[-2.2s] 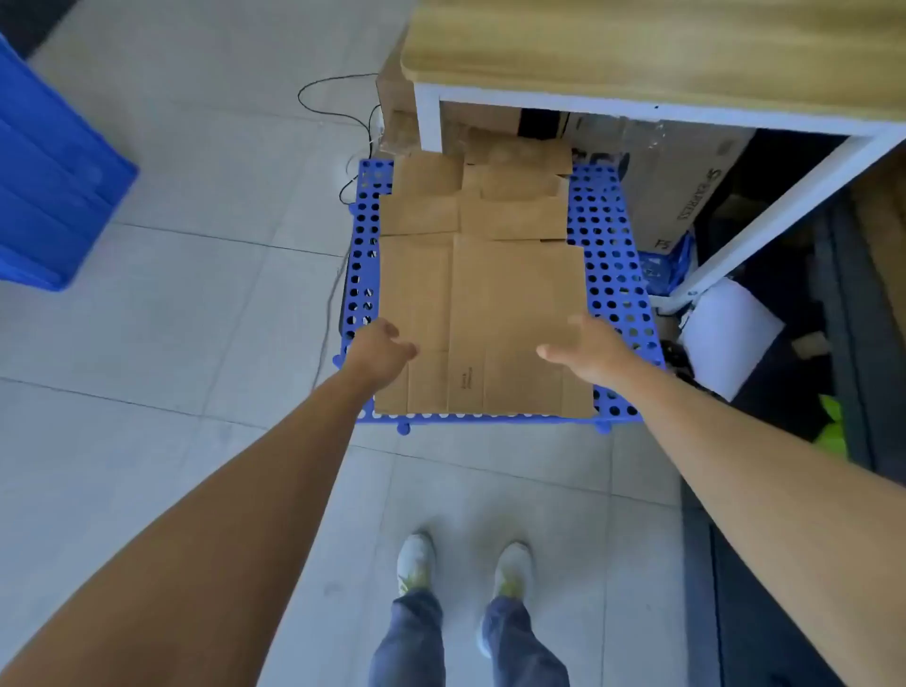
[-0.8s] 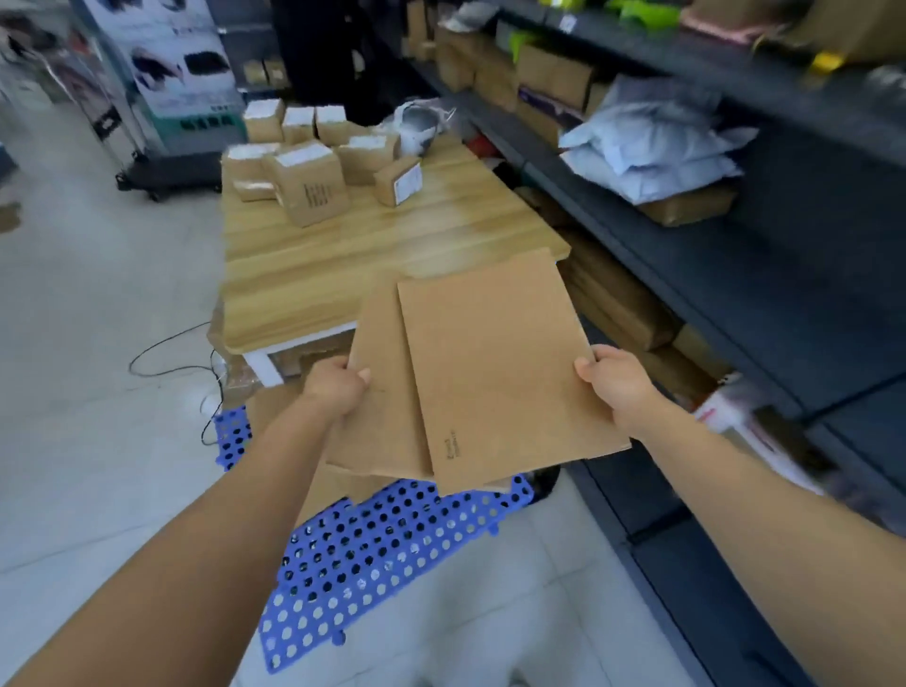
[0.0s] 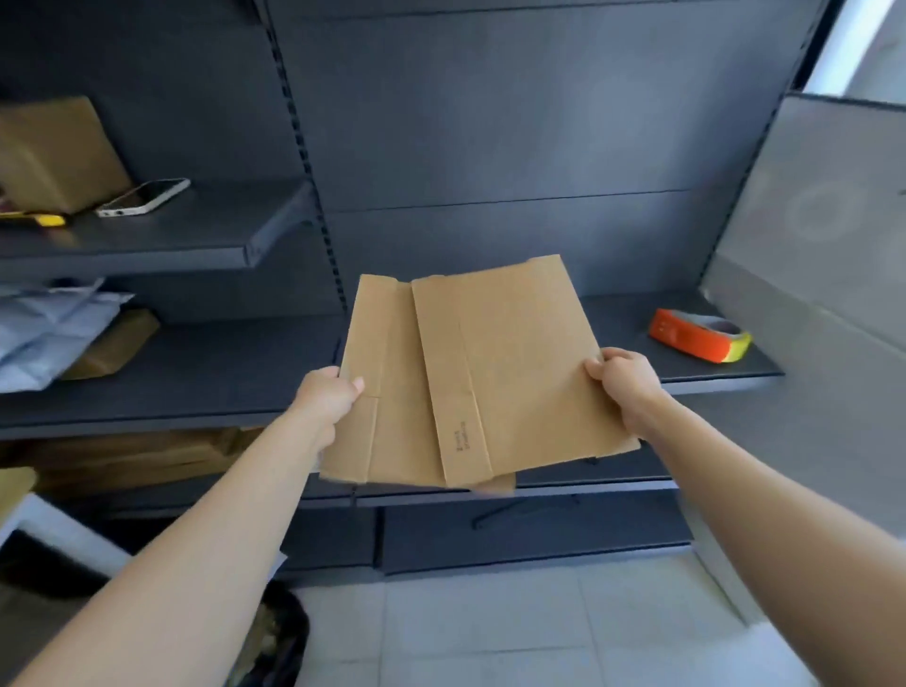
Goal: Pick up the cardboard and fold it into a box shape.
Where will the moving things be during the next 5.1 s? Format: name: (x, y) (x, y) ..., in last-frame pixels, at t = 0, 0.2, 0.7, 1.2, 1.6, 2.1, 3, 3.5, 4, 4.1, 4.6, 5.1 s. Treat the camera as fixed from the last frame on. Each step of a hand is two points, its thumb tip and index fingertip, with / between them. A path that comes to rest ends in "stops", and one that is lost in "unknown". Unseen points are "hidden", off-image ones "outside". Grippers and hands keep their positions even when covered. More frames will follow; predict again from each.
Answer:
brown cardboard box: (521, 368) (588, 338) (654, 296) (651, 297) (632, 306) (619, 311) (661, 304) (655, 304) (659, 294) stops
flattened brown cardboard box: (389, 385) (472, 346) (544, 299) (561, 314) (544, 327) (542, 322) (592, 300) stops
orange tape dispenser with tape roll: (699, 336) (699, 336) (699, 336) (699, 336) (699, 336) (699, 336) (699, 336) (710, 328) (695, 302) (699, 292) (758, 257) (758, 257)
left hand: (358, 380)/(365, 384) (431, 343)/(439, 348) (512, 302)/(496, 299) (526, 318)/(510, 318) (514, 335)/(504, 339) (533, 307)/(522, 303) (666, 252)/(621, 253) (655, 262)/(634, 263) (655, 260)/(644, 253) (657, 257)/(634, 246) (661, 256)/(632, 255) (654, 259)/(624, 249)
right hand: (589, 358)/(579, 358) (659, 334)/(650, 335) (716, 298)/(706, 295) (699, 281)/(697, 286) (673, 290)/(669, 294) (660, 293)/(656, 301) (658, 282)/(657, 281) (711, 337)/(712, 327) (711, 318)/(700, 303) (695, 302)/(688, 294) (665, 272)/(648, 263) (668, 273)/(653, 271)

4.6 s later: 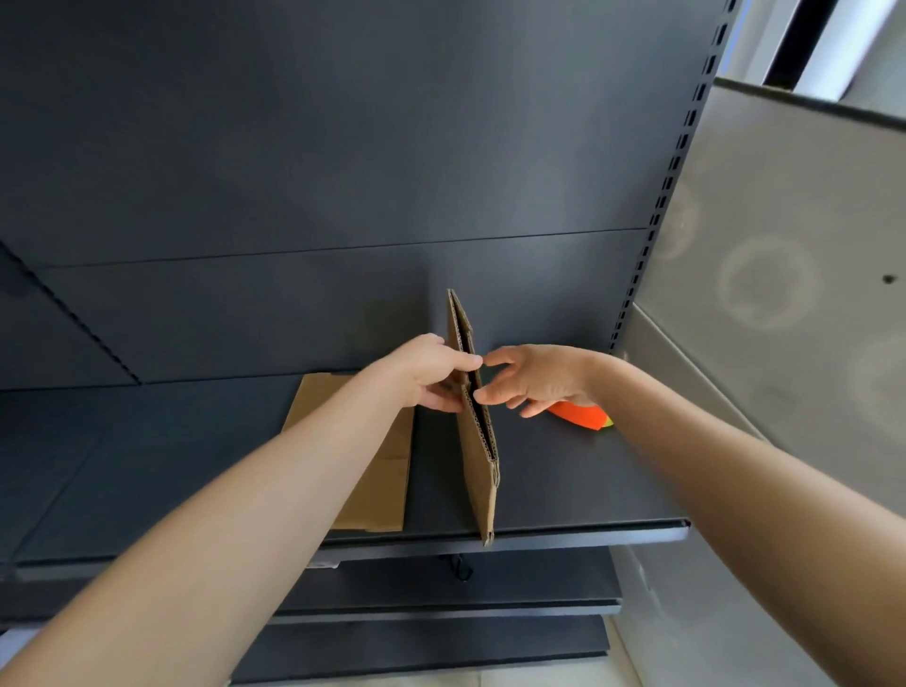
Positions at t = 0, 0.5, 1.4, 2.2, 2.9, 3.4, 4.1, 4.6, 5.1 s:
brown cardboard box: (476, 422) (474, 427) (497, 415) (484, 410) (506, 409) stops
left hand: (481, 366)/(458, 348) (469, 370)/(446, 338) (480, 403)/(440, 329) (437, 349)/(438, 338) (457, 380)/(464, 334) (464, 376)/(462, 330) (458, 384)/(458, 332) (464, 376)/(456, 338) (473, 398)/(457, 340)
right hand: (474, 400)/(481, 361) (485, 397)/(479, 380) (544, 347)/(529, 342) (531, 351)/(567, 379) (569, 368)/(560, 338) (569, 351)/(566, 353) (566, 358)/(571, 380) (538, 388)/(539, 376) (560, 356)/(559, 378)

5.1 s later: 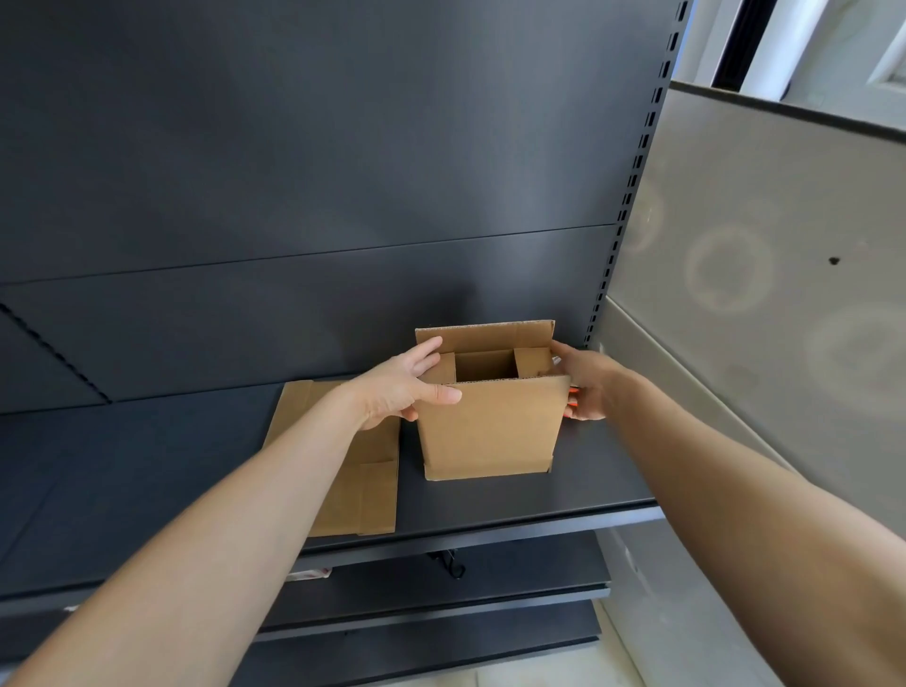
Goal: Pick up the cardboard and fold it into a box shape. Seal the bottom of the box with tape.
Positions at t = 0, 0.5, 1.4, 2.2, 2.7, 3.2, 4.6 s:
brown cardboard box: (490, 404) (490, 407) (491, 418) (515, 400) (502, 412) (482, 424) (489, 430)
orange tape dispenser with tape roll: (573, 401) (573, 401) (573, 401) (577, 382) (584, 305) (555, 336) (533, 336)
left hand: (461, 393)/(442, 338) (458, 381)/(418, 345) (472, 382)/(470, 374) (475, 379)/(469, 379) (477, 380)/(469, 377) (468, 376)/(472, 374) (448, 334)/(460, 340)
right hand: (542, 349)/(542, 370) (543, 308)/(538, 354) (531, 379)/(520, 357) (573, 405)/(575, 385) (598, 314)/(589, 312) (587, 302)/(557, 317) (550, 304)/(533, 323)

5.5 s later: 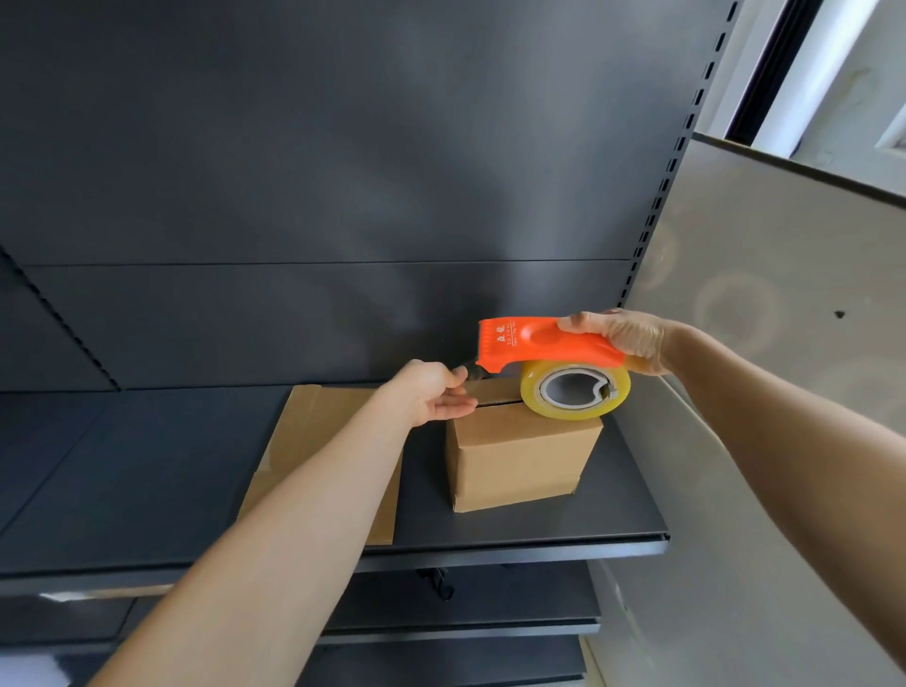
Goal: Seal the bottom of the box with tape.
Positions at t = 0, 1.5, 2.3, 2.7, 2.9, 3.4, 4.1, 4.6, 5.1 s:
brown cardboard box: (520, 448) (508, 464) (506, 460) (509, 458) (512, 454) (528, 450) (529, 442) (555, 442) (585, 442)
orange tape dispenser with tape roll: (558, 364) (538, 378) (538, 378) (538, 377) (538, 376) (546, 375) (623, 360) (680, 371) (686, 382)
left hand: (469, 380)/(465, 381) (435, 427)/(428, 427) (444, 423)/(437, 438) (437, 412)/(431, 408) (456, 396)/(445, 382) (461, 386)/(471, 378) (439, 384)/(453, 371) (454, 379)/(466, 367) (510, 386)/(489, 383)
right hand: (559, 335)/(550, 346) (496, 352)/(533, 358) (498, 353)/(530, 358) (494, 351)/(526, 357) (495, 348)/(529, 355) (499, 352)/(536, 359) (578, 343)/(606, 342) (654, 358)/(660, 362) (654, 367)/(678, 376)

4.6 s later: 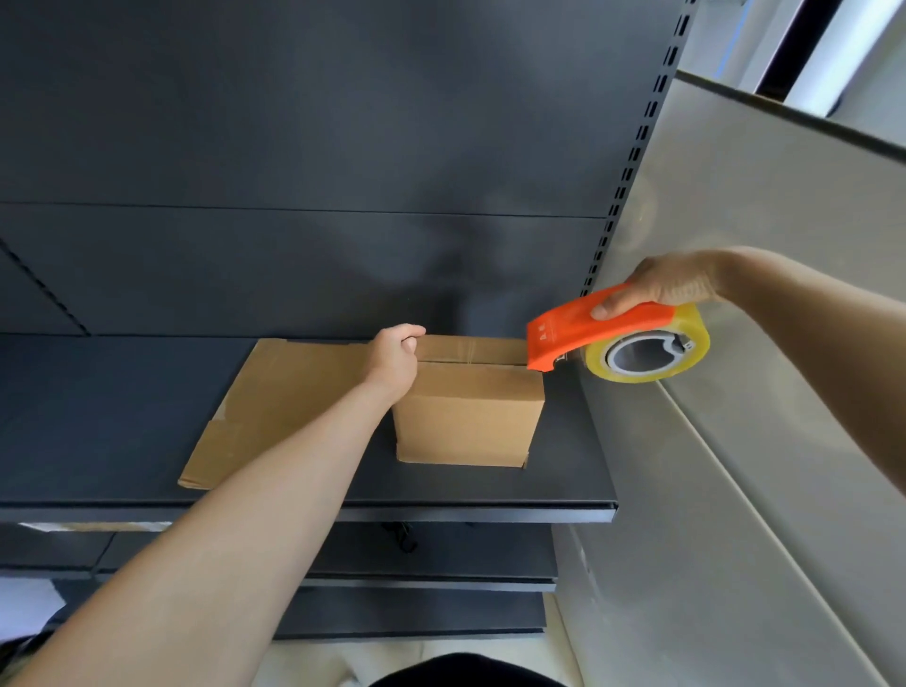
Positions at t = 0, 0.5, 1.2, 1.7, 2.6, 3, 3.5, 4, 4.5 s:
orange tape dispenser with tape roll: (621, 334) (636, 348) (641, 347) (625, 369) (673, 405) (641, 411) (676, 423) (643, 427) (601, 405)
left hand: (403, 336)/(419, 324) (457, 345)/(440, 342) (437, 343)/(442, 348) (486, 338)/(476, 316) (501, 341)/(488, 320) (518, 345)/(526, 330) (542, 359)/(516, 329) (540, 364)/(515, 333) (541, 375)/(517, 329)
right hand: (586, 318)/(609, 326) (600, 331)/(630, 342) (611, 327)/(639, 337) (599, 341)/(621, 361) (642, 383)/(670, 397) (606, 390)/(638, 401) (667, 404)/(668, 420) (605, 405)/(649, 417) (554, 386)/(582, 384)

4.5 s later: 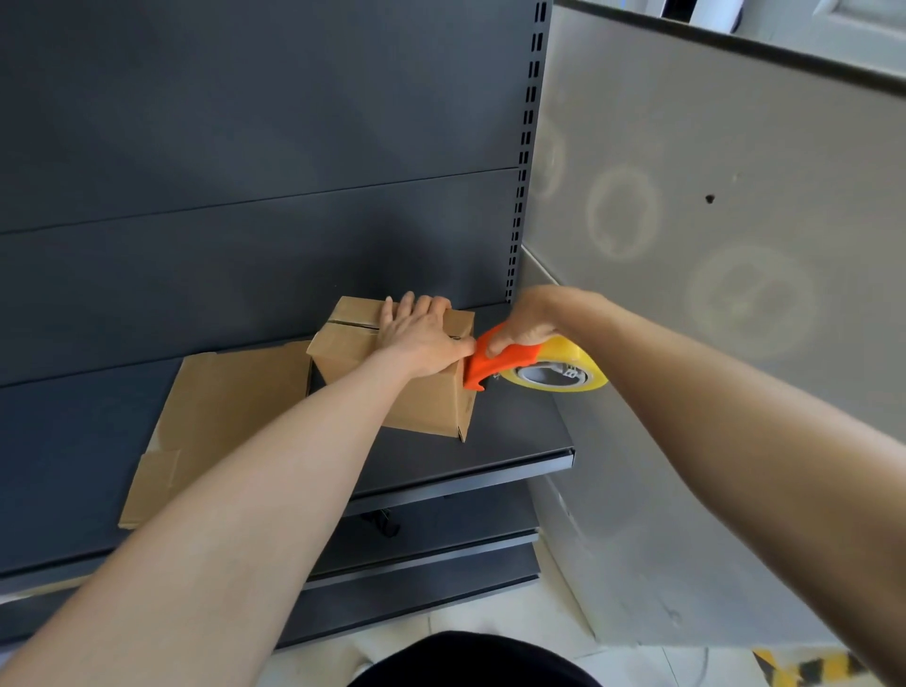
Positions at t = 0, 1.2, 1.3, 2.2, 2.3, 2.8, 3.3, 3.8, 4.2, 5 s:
brown cardboard box: (396, 368) (381, 368) (378, 367) (348, 383) (331, 373) (275, 314) (285, 338) (126, 338) outside outside
orange tape dispenser with tape roll: (535, 358) (490, 352) (504, 328) stops
left hand: (476, 340)/(447, 297) (403, 315)/(420, 297) (395, 312)/(397, 284) (314, 295)/(295, 318) (285, 274)/(281, 313) (219, 315)/(217, 314) (152, 260)/(203, 260) (52, 381)/(32, 375) outside outside
right hand: (486, 349)/(517, 340) (481, 311)/(483, 319) (486, 290)/(488, 316) (426, 321)/(418, 331) (425, 283)/(415, 321) (370, 290)/(368, 295) (372, 299)/(371, 312) (243, 362)/(224, 330) (48, 390)/(40, 395) outside

